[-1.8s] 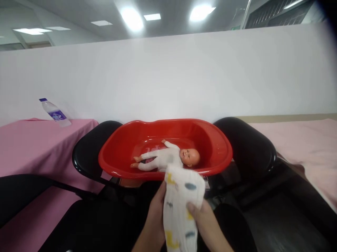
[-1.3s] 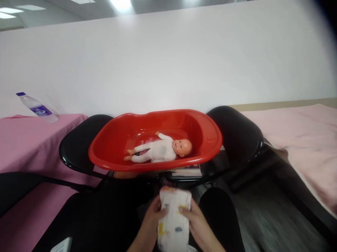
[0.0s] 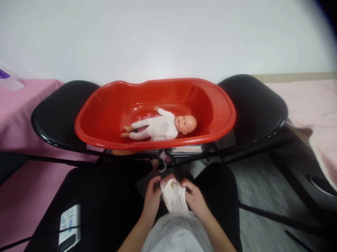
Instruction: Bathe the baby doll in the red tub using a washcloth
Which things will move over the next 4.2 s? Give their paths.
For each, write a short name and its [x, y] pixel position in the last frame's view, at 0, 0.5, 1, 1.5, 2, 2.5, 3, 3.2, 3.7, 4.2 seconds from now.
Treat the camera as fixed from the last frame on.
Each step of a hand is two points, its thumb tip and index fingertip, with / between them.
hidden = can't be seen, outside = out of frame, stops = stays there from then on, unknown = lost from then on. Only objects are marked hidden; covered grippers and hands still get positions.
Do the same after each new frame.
white patterned washcloth: [174, 195] [174, 193] [163, 187] [171, 192] [171, 193] [164, 196] [161, 200] [158, 194] [165, 179] [160, 181]
left hand: [166, 186]/[162, 179] [172, 186]/[175, 185] [158, 176]/[159, 175] [167, 182]/[170, 182] [168, 185]/[173, 184] [168, 192]/[165, 196] [163, 194]/[152, 204] [150, 183]/[143, 194] [142, 177]/[143, 177] [146, 182]/[149, 180]
right hand: [179, 189]/[183, 194] [176, 193]/[172, 184] [175, 195]/[174, 198] [175, 187]/[173, 187] [174, 185]/[172, 185] [168, 201]/[171, 196] [164, 204]/[170, 206] [171, 199]/[175, 202] [184, 185]/[182, 185] [174, 193]/[173, 183]

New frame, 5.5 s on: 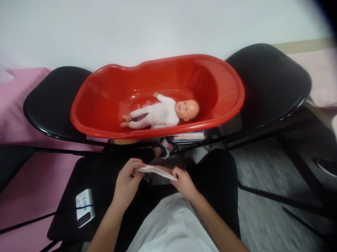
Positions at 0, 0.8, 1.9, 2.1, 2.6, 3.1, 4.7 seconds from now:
white patterned washcloth: [157, 172] [161, 178] [169, 176] [166, 172] [162, 174] [162, 172] [171, 180]
left hand: [143, 169]/[145, 168] [141, 178]/[151, 171] [159, 177]/[161, 177] [159, 171]/[162, 167] [161, 168]/[163, 166] [158, 166]/[165, 172] [167, 174]/[166, 174]
right hand: [173, 179]/[176, 179] [178, 182]/[174, 182] [182, 176]/[172, 174] [176, 175]/[172, 173] [165, 178]/[162, 170] [165, 182]/[162, 170] [174, 166]/[172, 167]

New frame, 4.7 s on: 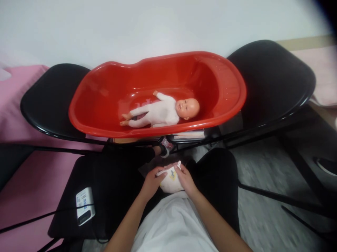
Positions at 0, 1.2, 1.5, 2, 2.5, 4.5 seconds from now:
white patterned washcloth: [171, 178] [172, 176] [171, 176] [172, 177] [169, 178] [176, 165]
left hand: [167, 172]/[166, 173] [167, 164]/[167, 164] [166, 163]/[167, 164] [164, 163]/[167, 168] [161, 161]/[165, 163] [158, 122]/[167, 120]

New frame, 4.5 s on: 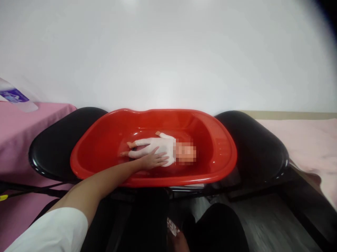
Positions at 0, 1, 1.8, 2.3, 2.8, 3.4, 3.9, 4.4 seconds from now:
white patterned washcloth: [172, 227] [177, 174] [170, 153] [168, 148] [168, 146] [164, 146] [176, 149] [181, 156]
baby doll with white body: [162, 150] [163, 136] [162, 136] stops
left hand: [158, 164]/[166, 163] [159, 132]/[161, 132] [158, 133]/[160, 132] [158, 134]/[160, 133] [157, 135]/[159, 134] [157, 136]/[158, 134] [155, 138]/[157, 135] [154, 138]/[157, 134]
right hand: [166, 227]/[163, 228] [177, 175]/[169, 169] unknown

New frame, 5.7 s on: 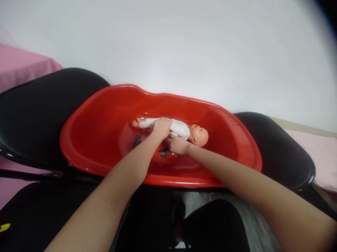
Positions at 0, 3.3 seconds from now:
white patterned washcloth: [171, 139] [174, 156]
left hand: [168, 126]/[169, 122] [162, 161]/[155, 161]
right hand: [171, 148]/[172, 148] [176, 151]/[178, 153]

